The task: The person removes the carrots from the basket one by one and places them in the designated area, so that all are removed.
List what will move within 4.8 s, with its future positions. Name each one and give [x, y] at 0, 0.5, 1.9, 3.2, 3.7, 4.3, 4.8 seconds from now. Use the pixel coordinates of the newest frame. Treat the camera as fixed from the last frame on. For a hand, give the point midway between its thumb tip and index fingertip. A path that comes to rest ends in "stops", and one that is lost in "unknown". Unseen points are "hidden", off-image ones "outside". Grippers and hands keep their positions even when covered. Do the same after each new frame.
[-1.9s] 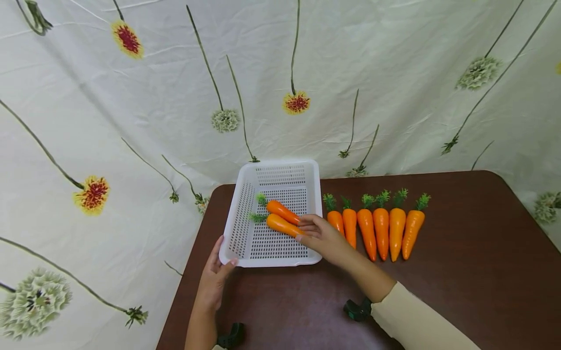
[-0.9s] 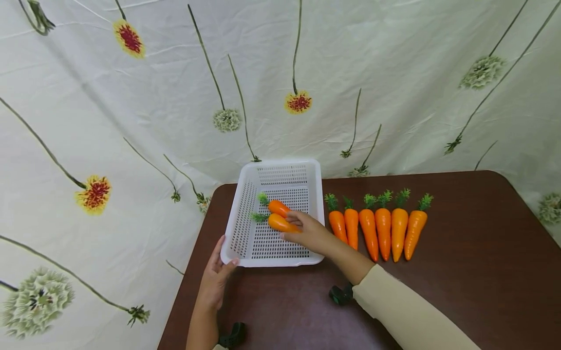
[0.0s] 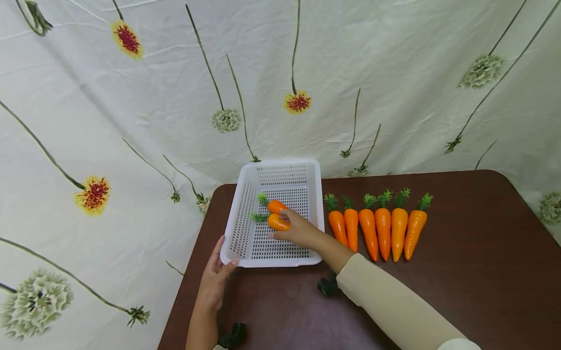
light orange toy carrot: [281, 224] [280, 225] [274, 240] [267, 253] [267, 252] [265, 244] [268, 231]
right hand: [263, 222] [261, 226] [259, 241] [253, 251] [255, 251] [253, 240] [256, 228]

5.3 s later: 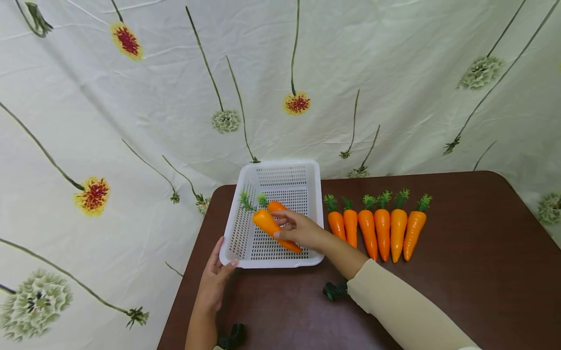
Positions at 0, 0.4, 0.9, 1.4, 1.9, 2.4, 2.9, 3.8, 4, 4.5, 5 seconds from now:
light orange toy carrot: [272, 227] [279, 224] [298, 222] [317, 219] [342, 221] [374, 222] [399, 227] [429, 234] stops
right hand: [261, 223] [269, 217] [287, 215] [308, 212] [335, 214] [366, 214] [393, 220] [422, 228] [425, 231] stops

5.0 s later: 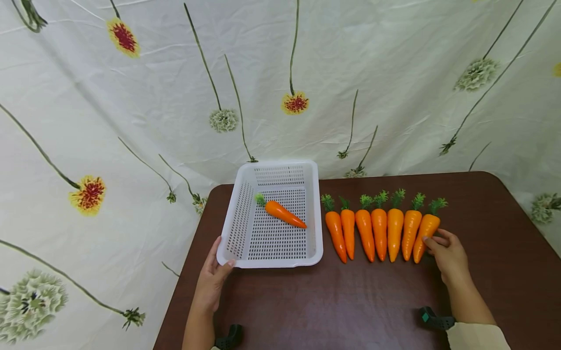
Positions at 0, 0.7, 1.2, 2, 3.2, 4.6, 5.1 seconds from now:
right hand: [421, 232] [426, 230] [418, 223] [394, 208] [343, 193] [299, 179] [289, 177]

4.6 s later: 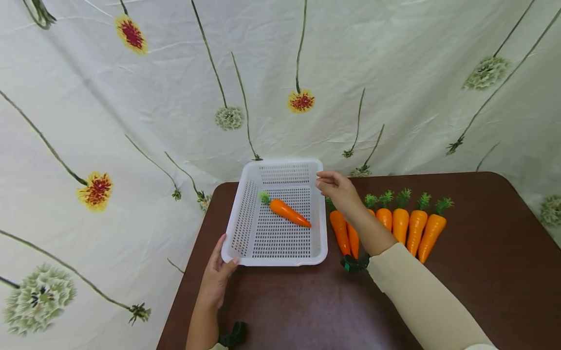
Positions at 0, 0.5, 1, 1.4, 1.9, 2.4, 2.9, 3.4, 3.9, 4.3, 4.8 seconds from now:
right hand: [305, 178] [294, 176] [287, 177] [278, 176] [266, 180] [263, 187] [261, 193] [262, 199] [262, 207] [262, 209] [263, 213]

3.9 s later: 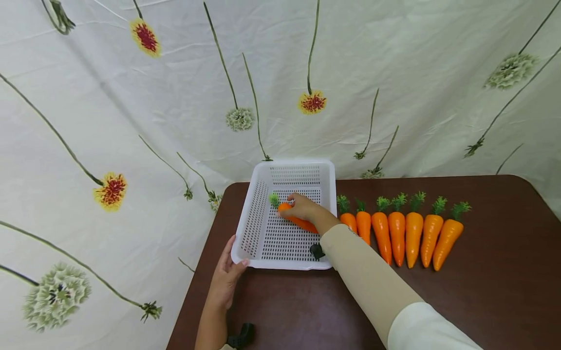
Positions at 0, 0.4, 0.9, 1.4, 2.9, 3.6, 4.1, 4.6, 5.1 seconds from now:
dark orange toy carrot: [296, 218] [295, 219] [293, 221] [292, 223] [278, 208] [278, 200] [285, 196] [312, 197] [345, 199]
right hand: [271, 208] [272, 210] [273, 214] [275, 217] [263, 198] [265, 190] [273, 185] [302, 185] [336, 188]

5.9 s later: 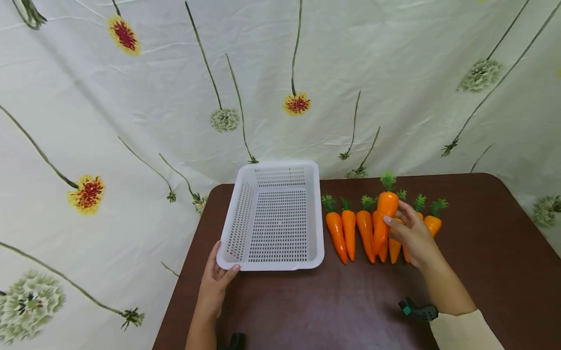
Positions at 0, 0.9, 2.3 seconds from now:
dark orange toy carrot: [385, 217] [430, 234] [443, 244]
right hand: [378, 207] [425, 225] [442, 234]

